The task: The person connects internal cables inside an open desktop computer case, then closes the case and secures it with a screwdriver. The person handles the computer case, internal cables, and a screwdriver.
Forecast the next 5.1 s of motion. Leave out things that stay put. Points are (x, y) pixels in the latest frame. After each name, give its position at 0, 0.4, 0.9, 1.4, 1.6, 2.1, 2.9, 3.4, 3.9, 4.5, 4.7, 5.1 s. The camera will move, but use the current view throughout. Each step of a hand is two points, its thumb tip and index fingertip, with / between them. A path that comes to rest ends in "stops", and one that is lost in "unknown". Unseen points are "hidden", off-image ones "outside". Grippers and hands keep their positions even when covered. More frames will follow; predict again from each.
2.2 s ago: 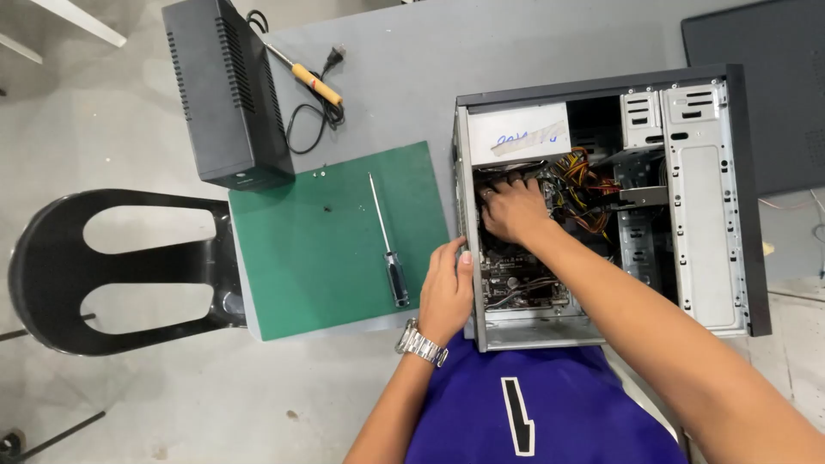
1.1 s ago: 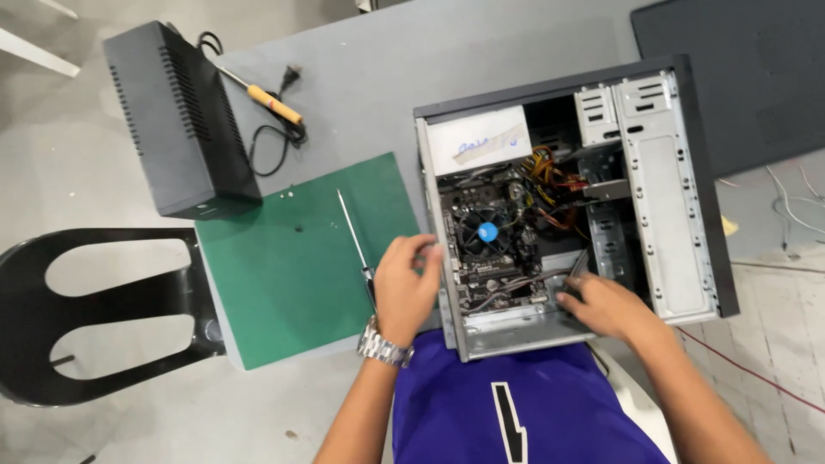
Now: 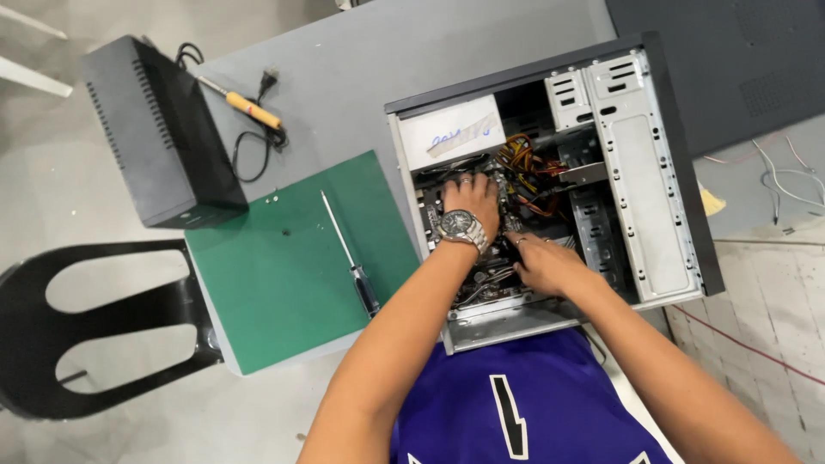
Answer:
yellow and black CPU power cable: (516, 160) (516, 160) (516, 160) (516, 160) (516, 160) (516, 160) (518, 158) (512, 150) (537, 155) (495, 151) (482, 183) (463, 231)
multicolored power cable bundle: (534, 175) (534, 175) (533, 177) (535, 179) (537, 179) (528, 183) (544, 184) (539, 184) (537, 176) (508, 171) stops
left hand: (491, 200)/(491, 182) (496, 202)/(489, 199) (502, 238)/(482, 199) (456, 320)/(464, 298) (421, 321)/(424, 304) (401, 297)/(406, 282) (522, 190)/(544, 166) (537, 170)/(520, 178) (522, 154)/(522, 153) (515, 204)/(499, 180) (503, 223)/(504, 211) (454, 245)/(431, 195)
right hand: (516, 265)/(510, 235) (515, 277)/(507, 254) (532, 225)/(535, 223) (534, 220)/(543, 209) (526, 208)/(532, 207) (537, 205)/(542, 200) (645, 316)/(639, 305) (668, 289)/(663, 281) (555, 183)/(552, 144) (488, 158)/(488, 160) (469, 189)/(480, 193) (461, 241)/(453, 230)

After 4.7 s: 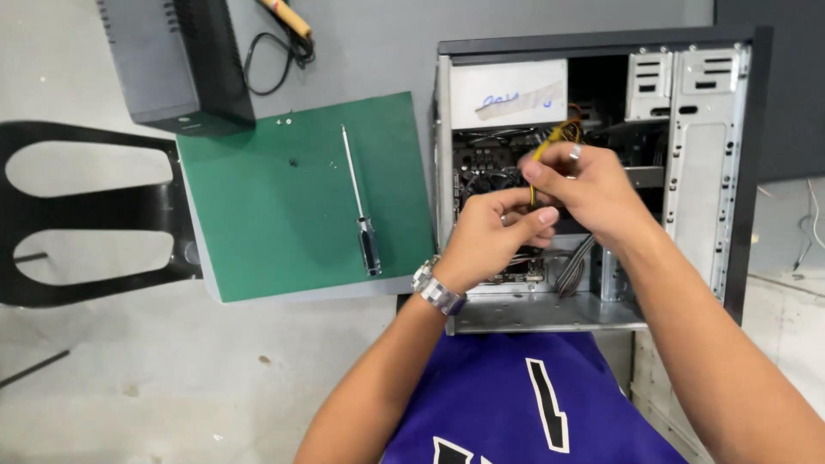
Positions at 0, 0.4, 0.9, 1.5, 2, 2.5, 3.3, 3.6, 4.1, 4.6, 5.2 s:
yellow and black CPU power cable: (536, 161) (502, 213) (491, 146) (491, 147) (486, 146) (486, 149) (545, 160) (542, 162) (543, 164) (547, 169) (550, 149)
left hand: (550, 213)/(552, 198) (493, 226)/(482, 164) (342, 257)/(312, 246) (346, 261)/(298, 254) unknown
right hand: (523, 165)/(531, 173) (502, 223)/(496, 209) (492, 154)/(489, 158) (491, 161)/(496, 156) (484, 165)/(491, 161) (481, 163)/(486, 160) (489, 177)/(493, 171) (479, 167)/(484, 169) (482, 169)/(488, 171) (490, 171)/(495, 179) (484, 171)/(489, 169)

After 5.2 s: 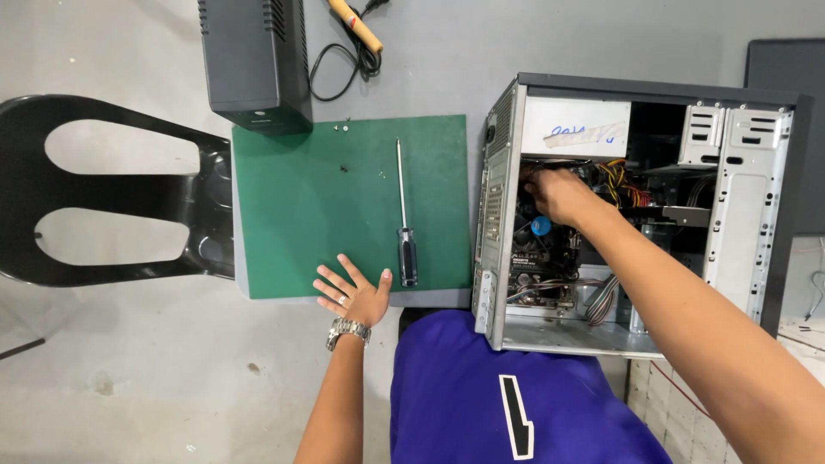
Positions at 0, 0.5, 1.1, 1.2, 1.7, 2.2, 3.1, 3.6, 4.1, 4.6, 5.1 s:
yellow and black CPU power cable: (599, 183) (600, 197) (598, 195) (597, 192) (594, 194) (594, 195) (612, 199) (611, 206) (616, 193) (610, 202) (607, 205)
left hand: (388, 271)/(341, 258) (387, 270)/(340, 258) (388, 271)/(340, 258) (388, 271)/(341, 258) (388, 272)/(340, 259) (388, 271)/(341, 258) (390, 274)/(342, 259) (376, 251)/(334, 254) (389, 237)/(335, 249) stops
right hand: (533, 197)/(535, 195) (531, 186)/(536, 185) (537, 194)/(537, 191) (538, 193)/(539, 189) (534, 205)/(536, 202) (535, 197)/(535, 189) (605, 201)/(614, 179) (601, 218)/(598, 210) (547, 197)/(545, 199) (547, 206)/(553, 201) (541, 201)/(545, 202)

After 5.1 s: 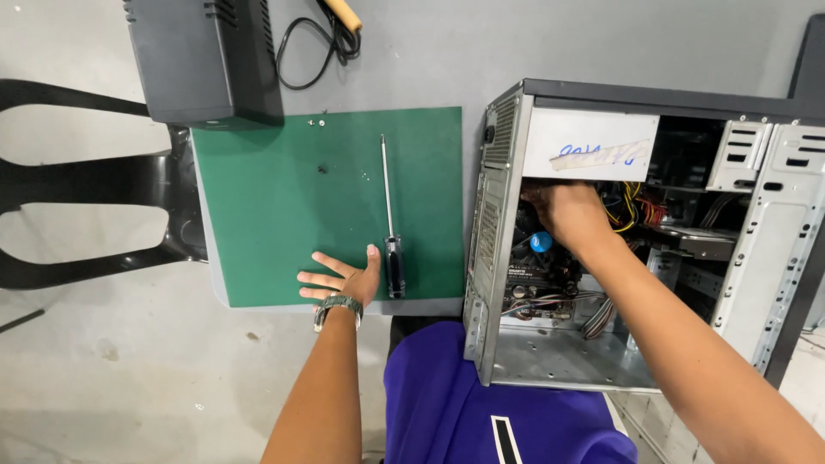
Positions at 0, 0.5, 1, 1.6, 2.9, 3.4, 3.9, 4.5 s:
yellow and black CPU power cable: (616, 222) (589, 221) (599, 240) stops
multicolored power cable bundle: (647, 213) (647, 213) (647, 213) (642, 203) (644, 222) (627, 215) (615, 227) (621, 235)
left hand: (372, 247)/(314, 256) (374, 247)/(315, 256) (372, 258)/(338, 255) (652, 216)/(676, 206) (644, 233)/(654, 217) (617, 231)/(615, 224) (623, 244)/(622, 236) (612, 242)/(623, 239)
right hand: (543, 208)/(547, 208) (524, 208)/(526, 211) (552, 295)/(558, 265) (772, 434)/(796, 418) (689, 265)/(713, 238) (685, 294)/(711, 274) (650, 251)/(635, 237) (620, 260)/(622, 251)

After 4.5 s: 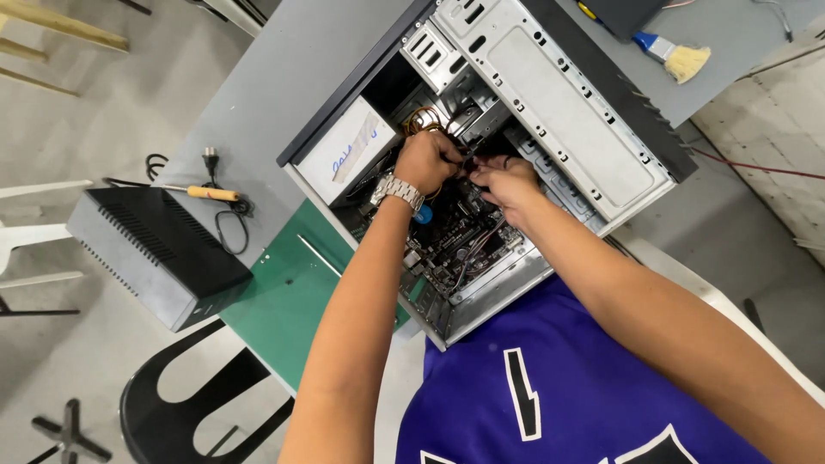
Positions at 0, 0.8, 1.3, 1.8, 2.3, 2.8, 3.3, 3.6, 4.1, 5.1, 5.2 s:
left hand: (456, 169)/(463, 159) (425, 128)/(442, 120) (449, 155)/(449, 143) (457, 149)/(447, 142) (453, 145)/(446, 145) (455, 137)/(460, 132) (453, 149)/(450, 144) (463, 154)/(462, 152) (465, 149)/(468, 142) (466, 156)/(463, 153) (471, 155)/(468, 154)
right hand: (468, 176)/(488, 161) (456, 189)/(467, 193) (468, 240)/(461, 196) (481, 163)/(486, 168) (460, 221)/(465, 186) (489, 164)/(494, 160) (461, 171)/(471, 171) (465, 181)/(472, 173) (464, 156)/(480, 157) (470, 153)/(483, 154) (472, 153)/(485, 156)

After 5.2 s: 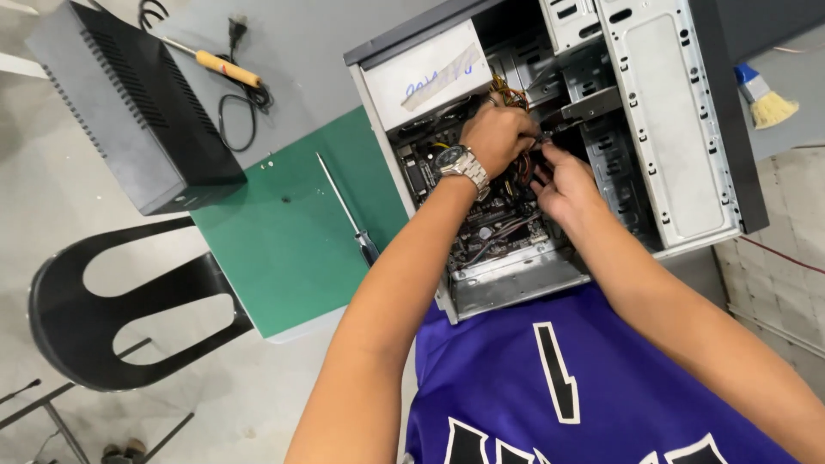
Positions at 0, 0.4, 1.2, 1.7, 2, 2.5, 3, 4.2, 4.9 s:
black case side panel: (767, 23) (767, 23) (767, 23) (767, 23) (767, 23) (767, 23) (767, 23) outside (535, 183)
multicolored power cable bundle: (523, 139) (526, 145) (548, 147) (576, 144) (566, 138) (554, 140) (577, 89) (581, 99) hidden
left hand: (538, 140)/(535, 137) (522, 144)/(524, 142) (542, 131)/(538, 132) (548, 137)/(595, 84) (529, 137)/(563, 100) (543, 132)/(559, 107) (555, 117)/(554, 87) (268, 50)/outside (397, 183)/(389, 171)
right hand: (538, 138)/(545, 145) (539, 148)/(542, 142) (547, 139)/(543, 141) (641, 101)/(594, 124) (596, 118)/(585, 120) (593, 99)/(589, 116) (778, 114)/(763, 119) outside (650, 273)/(617, 236)

